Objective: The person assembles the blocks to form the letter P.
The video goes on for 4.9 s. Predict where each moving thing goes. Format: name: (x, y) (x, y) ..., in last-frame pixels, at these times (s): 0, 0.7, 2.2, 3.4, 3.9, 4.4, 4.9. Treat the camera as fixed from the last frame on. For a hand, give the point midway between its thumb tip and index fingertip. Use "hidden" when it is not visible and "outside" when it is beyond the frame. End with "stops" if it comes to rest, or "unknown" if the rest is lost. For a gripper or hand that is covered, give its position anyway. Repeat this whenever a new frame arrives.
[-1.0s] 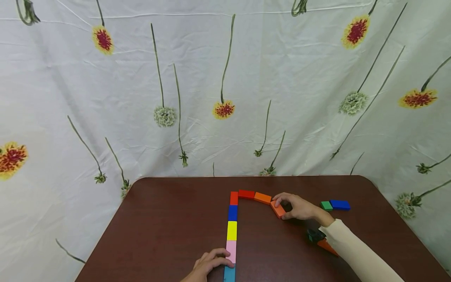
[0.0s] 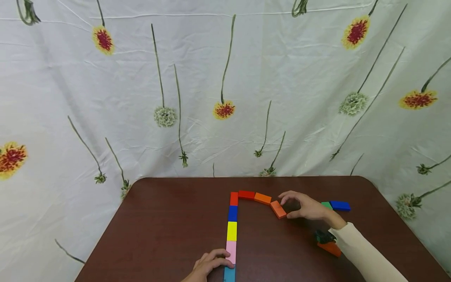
orange rectangular block: (329, 248) (329, 248) (325, 244) (279, 225) stops
right hand: (275, 210) (302, 225) (314, 243) (270, 224) stops

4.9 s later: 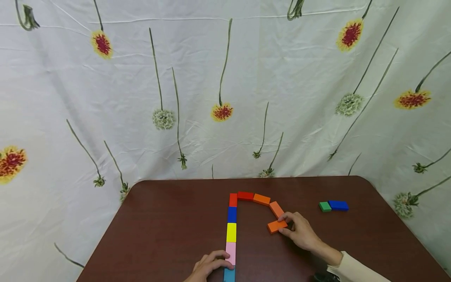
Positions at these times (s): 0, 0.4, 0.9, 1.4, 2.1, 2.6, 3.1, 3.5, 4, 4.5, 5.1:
blue rectangular block: (338, 205) (338, 205) (338, 205) (338, 205) (338, 205) (338, 205) (337, 205) (337, 205) (338, 205) (337, 199) (300, 196)
right hand: (270, 225) (270, 225) (270, 225) (270, 224) (271, 223) (291, 209) (325, 202) (327, 205) (328, 206) (324, 199) (289, 196)

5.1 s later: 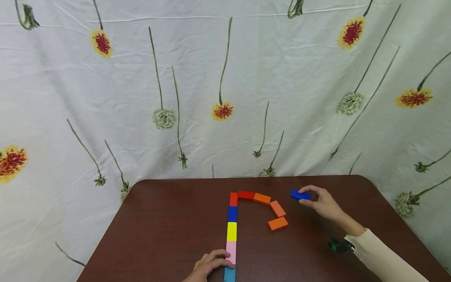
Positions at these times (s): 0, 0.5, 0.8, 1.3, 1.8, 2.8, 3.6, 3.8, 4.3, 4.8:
blue rectangular block: (301, 196) (279, 203) (269, 208) (257, 224) stops
right hand: (290, 196) (268, 203) (259, 210) (247, 226) (249, 228) (254, 227) (256, 227) (256, 227) (254, 227) (259, 219)

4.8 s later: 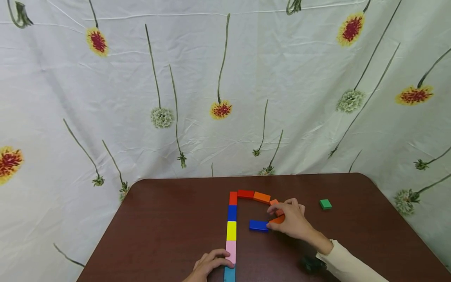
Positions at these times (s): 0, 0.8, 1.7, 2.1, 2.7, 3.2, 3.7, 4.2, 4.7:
small green block: (326, 204) (326, 205) (325, 204) (325, 203) (310, 199) (281, 203) (259, 211) (245, 221) (242, 225)
right hand: (259, 218) (312, 204) (314, 201) (315, 202) (300, 197) (272, 204) (250, 212) (236, 221) (233, 225)

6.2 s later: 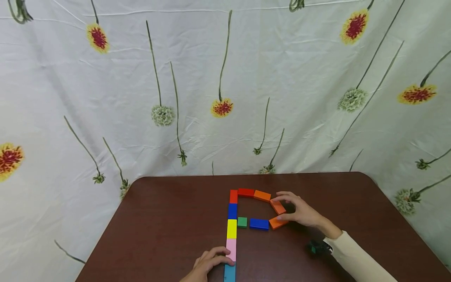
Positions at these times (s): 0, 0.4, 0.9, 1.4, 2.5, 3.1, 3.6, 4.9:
right hand: (265, 209) (267, 211) (266, 212) (266, 213) (268, 211) (268, 212) (267, 211) (263, 198)

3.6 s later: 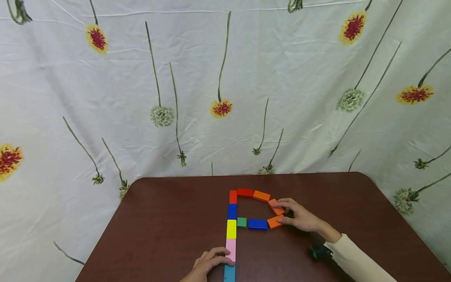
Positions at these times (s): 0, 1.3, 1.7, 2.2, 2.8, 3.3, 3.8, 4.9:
right hand: (266, 211) (262, 198) (258, 198) (259, 197) (268, 206) (267, 207) (268, 210) (265, 224)

